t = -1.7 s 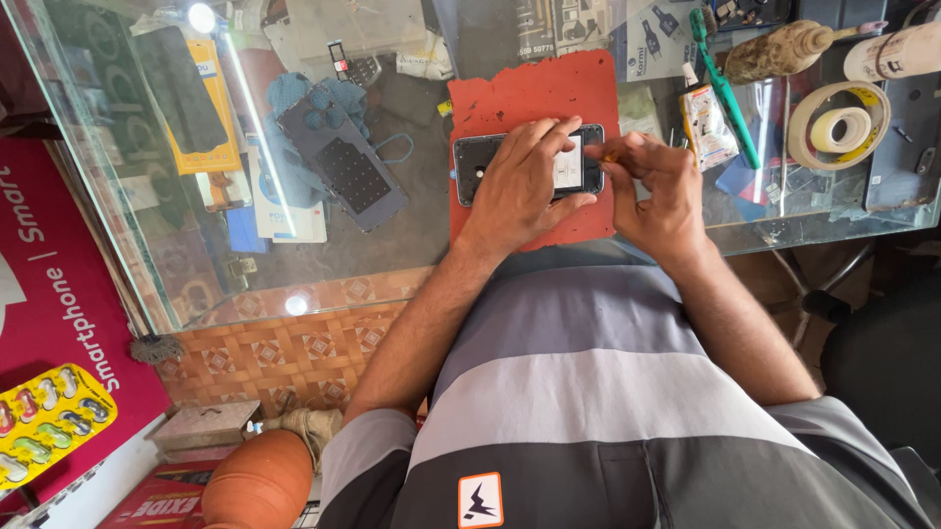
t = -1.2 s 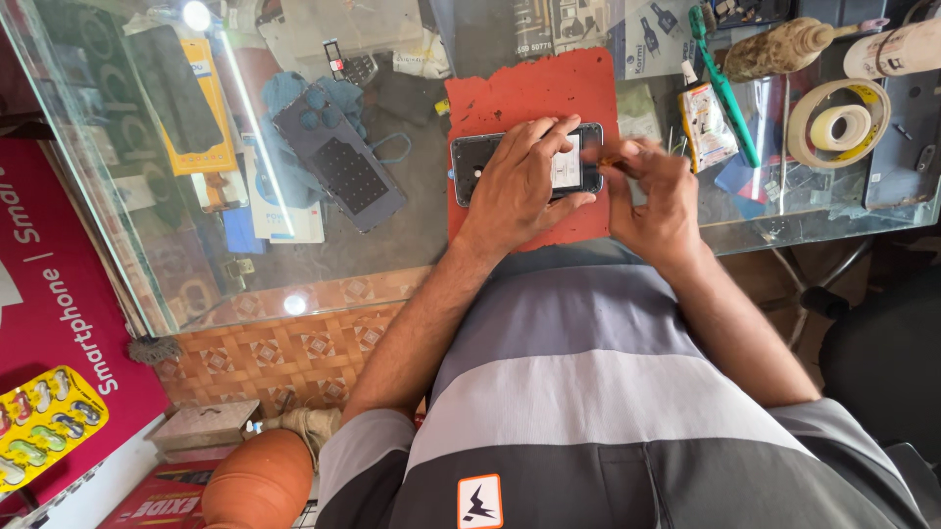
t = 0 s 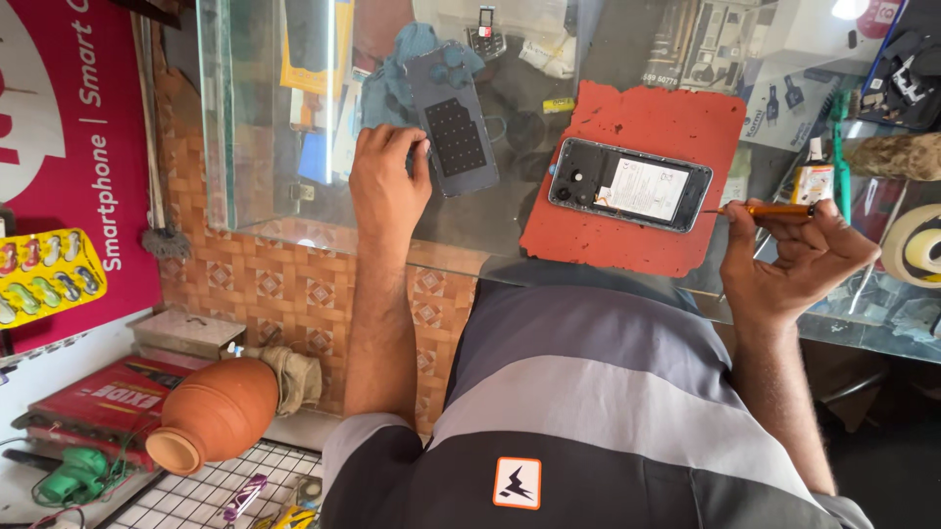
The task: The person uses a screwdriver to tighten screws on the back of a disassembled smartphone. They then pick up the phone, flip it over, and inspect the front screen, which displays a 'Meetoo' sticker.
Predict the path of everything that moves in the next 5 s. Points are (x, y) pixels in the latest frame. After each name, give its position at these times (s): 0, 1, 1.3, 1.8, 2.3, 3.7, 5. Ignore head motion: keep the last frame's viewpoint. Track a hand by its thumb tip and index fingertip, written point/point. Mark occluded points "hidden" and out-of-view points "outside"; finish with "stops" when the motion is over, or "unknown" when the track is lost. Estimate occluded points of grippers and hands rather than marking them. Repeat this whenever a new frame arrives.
orange precision screwdriver: (769, 210) (769, 211) (786, 230) (683, 292) (675, 291) (606, 144) (600, 141)
left hand: (424, 142)/(421, 136) (470, 152)/(467, 149) (475, 149)/(472, 140) (604, 257)/(576, 240) (609, 260)/(583, 241) (565, 174)/(564, 137) (487, 154)/(479, 152)
right hand: (739, 216)/(818, 222) (733, 220)/(813, 223) (748, 233)/(846, 245) (651, 283)/(703, 278) (636, 287)/(696, 301) (615, 151)/(627, 131) (590, 147)/(611, 124)

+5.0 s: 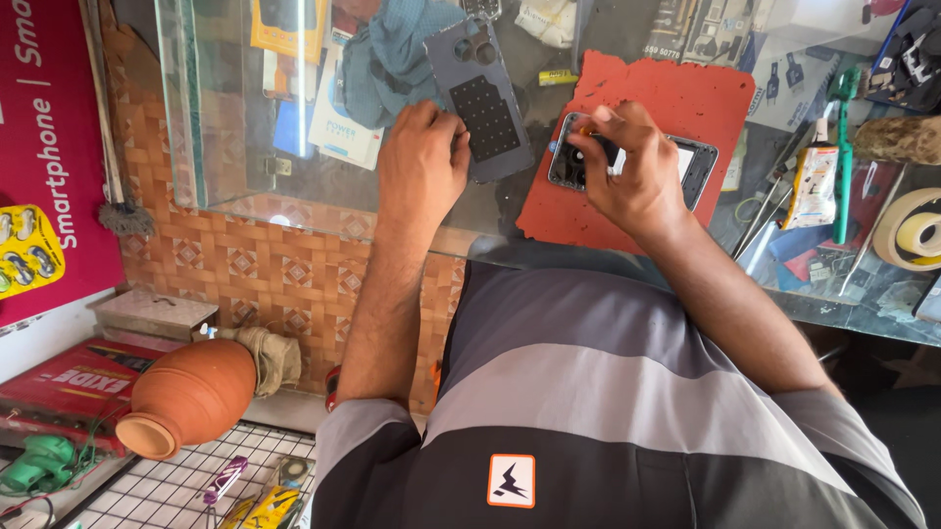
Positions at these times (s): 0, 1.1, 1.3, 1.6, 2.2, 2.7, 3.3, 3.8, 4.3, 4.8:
orange precision screwdriver: (585, 128) (692, 211) (650, 248) (631, 260) (595, 279) (630, 252) (592, 266) (584, 147) stops
left hand: (464, 138)/(456, 136) (563, 207)/(533, 180) (574, 226)/(538, 193) (577, 237)/(546, 207) (571, 235)/(543, 211) (571, 227)/(536, 201) (567, 227)/(539, 203) (545, 174)/(535, 129) (517, 164)/(506, 127) (470, 149)/(465, 137)
right hand: (573, 134)/(599, 110) (672, 209)/(773, 220) (620, 247)/(719, 261) (599, 260)/(668, 272) (587, 305)/(596, 283) (602, 244)/(671, 254) (583, 285)/(585, 244) (594, 161)/(615, 140) (570, 172)/(604, 149) (568, 171)/(604, 143)

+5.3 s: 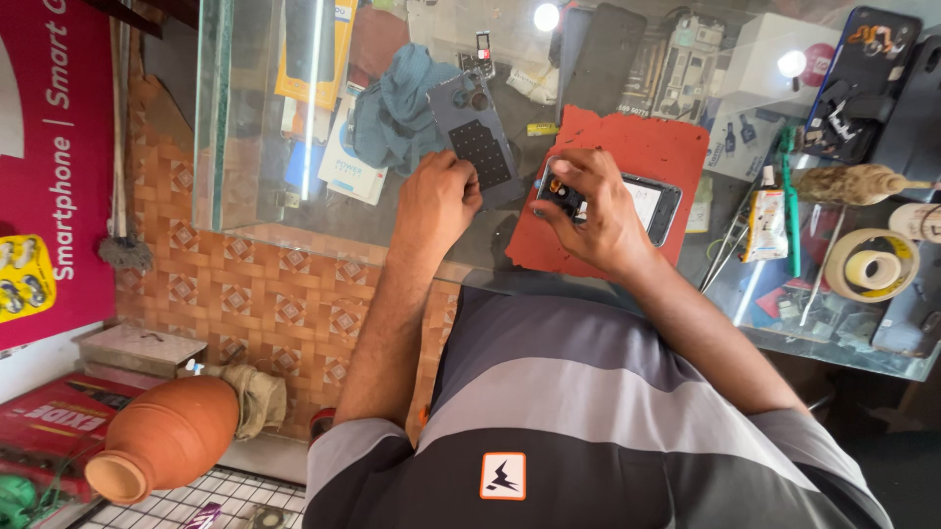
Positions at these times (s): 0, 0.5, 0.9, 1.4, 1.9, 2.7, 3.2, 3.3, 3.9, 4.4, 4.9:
orange precision screwdriver: (557, 185) (561, 182) (551, 184) (686, 226) (700, 275) (676, 265) (703, 212) (700, 209) (699, 208) (689, 201) (688, 200)
left hand: (468, 188)/(463, 183) (480, 187)/(475, 178) (479, 201)/(470, 192) (570, 223)/(548, 205) (631, 249)/(604, 224) (627, 237)/(608, 219) (630, 229)/(654, 186) (631, 228)/(653, 184) (626, 228)/(651, 184) (638, 239)/(651, 175) (629, 240)/(640, 187)
right hand: (548, 209)/(574, 178) (551, 197)/(578, 170) (553, 191)/(564, 171) (656, 223)/(756, 221) (670, 259)/(750, 271) (660, 253)/(705, 266) (691, 222)/(736, 215) (690, 220)/(735, 211) (684, 215)/(728, 209) (679, 203)/(723, 194) (670, 199)/(724, 187)

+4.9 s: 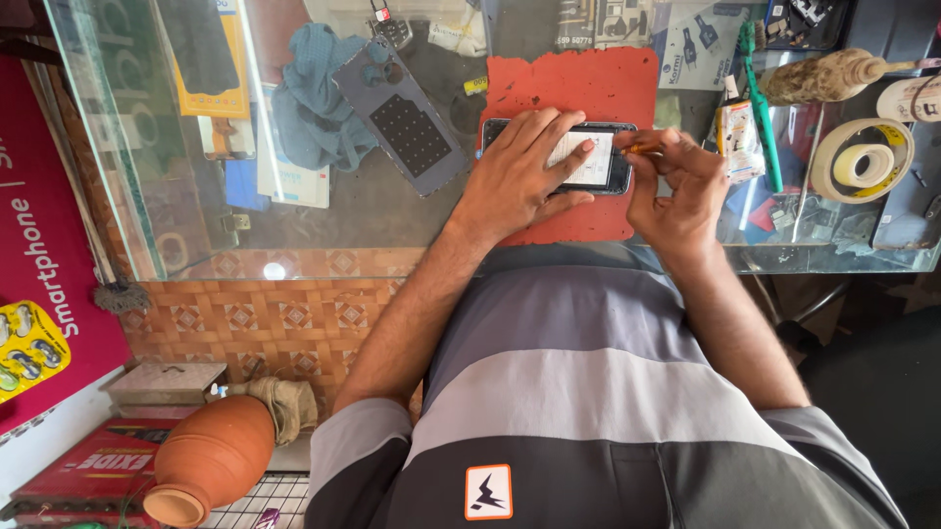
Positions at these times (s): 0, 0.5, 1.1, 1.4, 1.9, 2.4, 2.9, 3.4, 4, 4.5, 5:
smartphone with open back and Meetoo screen sticker: (559, 156) (561, 158) (561, 155) (561, 156) (564, 156) (562, 165) (529, 187) (542, 222) (543, 209) stops
orange precision screwdriver: (641, 148) (642, 150) (643, 155) (644, 151) (669, 135) (685, 113) stops
left hand: (591, 201)/(591, 141) (594, 202)/(592, 143) (595, 201)/(591, 143) (594, 200)/(592, 141) (586, 212)/(588, 129) (506, 201)/(515, 137) (517, 150)/(493, 123) (554, 213)/(520, 189) (496, 157)/(515, 123) (495, 160)/(510, 135) (476, 160)/(508, 137)
right hand: (625, 149)/(673, 130) (618, 150)/(671, 133) (632, 155)/(667, 148) (636, 151)/(676, 143) (641, 133)/(715, 104) (603, 196)/(597, 150) (583, 216)/(570, 195) (596, 244)/(615, 224) (602, 233)/(614, 186) (595, 241)/(619, 190) (592, 236)/(615, 200)

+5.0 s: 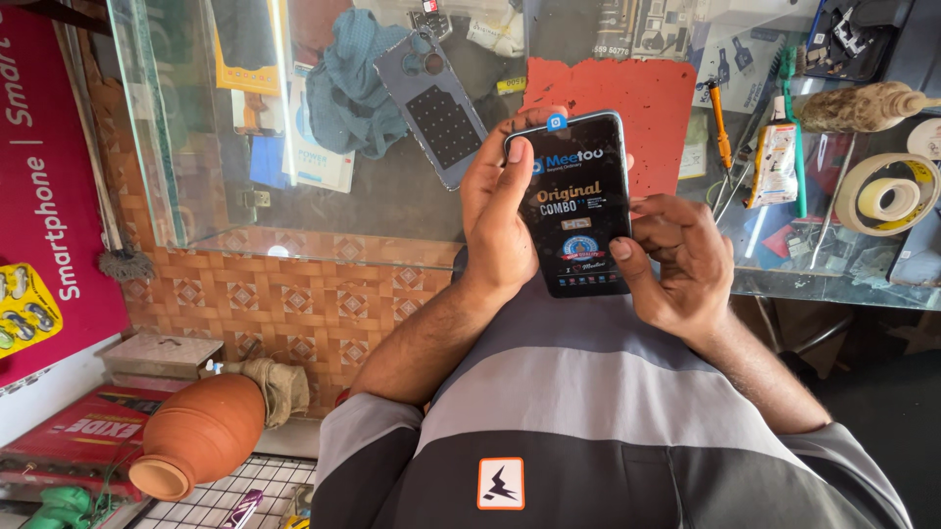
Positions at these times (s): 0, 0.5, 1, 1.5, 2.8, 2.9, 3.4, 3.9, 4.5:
smartphone with open back and Meetoo screen sticker: (573, 206) (576, 206) (592, 194) (572, 204) (590, 218) (591, 220) (602, 225) (605, 233) (596, 225)
left hand: (518, 145)/(551, 126) (526, 148)/(558, 124) (515, 154)/(627, 137) (603, 178)/(587, 155) (598, 211)/(590, 183) (603, 216)/(596, 197) (628, 192)/(621, 178) (625, 175)/(607, 166) (582, 222)/(584, 163)
right hand: (620, 234)/(647, 200) (624, 241)/(651, 198) (639, 230)/(664, 191) (616, 241)/(649, 213) (620, 237)/(641, 220) (621, 238)/(642, 227) (668, 240)/(603, 199) (657, 235)/(576, 201) (621, 283)/(610, 213)

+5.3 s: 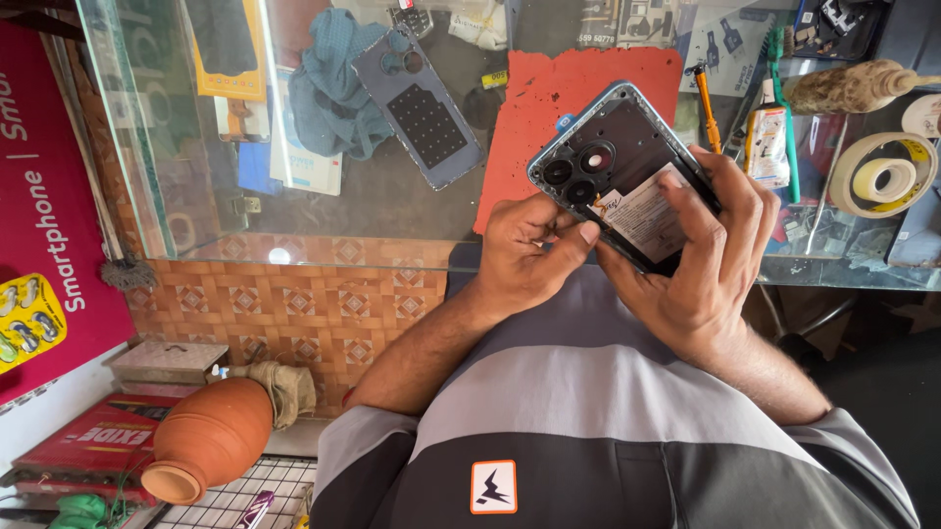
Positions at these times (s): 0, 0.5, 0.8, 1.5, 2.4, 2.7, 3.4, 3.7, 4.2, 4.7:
smartphone with open back and Meetoo screen sticker: (628, 182) (628, 186) (627, 181) (623, 196) (617, 220) (618, 227) (626, 245) (627, 249) (623, 247) (619, 231)
left hand: (588, 227)/(577, 237) (568, 219)/(584, 230) (582, 230)/(583, 234) (562, 169)/(547, 101) (574, 183)/(583, 119) (561, 187)/(580, 141) (577, 226)/(590, 157) (595, 223)/(605, 169) (589, 212)/(599, 171) (575, 186)/(580, 120)
right hand: (601, 227)/(674, 175) (594, 230)/(673, 182) (589, 231)/(671, 178) (694, 220)/(610, 162) (686, 220)/(580, 196) (689, 226)/(574, 204) (703, 241)/(601, 201) (702, 250)/(600, 209) (695, 249)/(582, 209) (688, 233)/(573, 204)

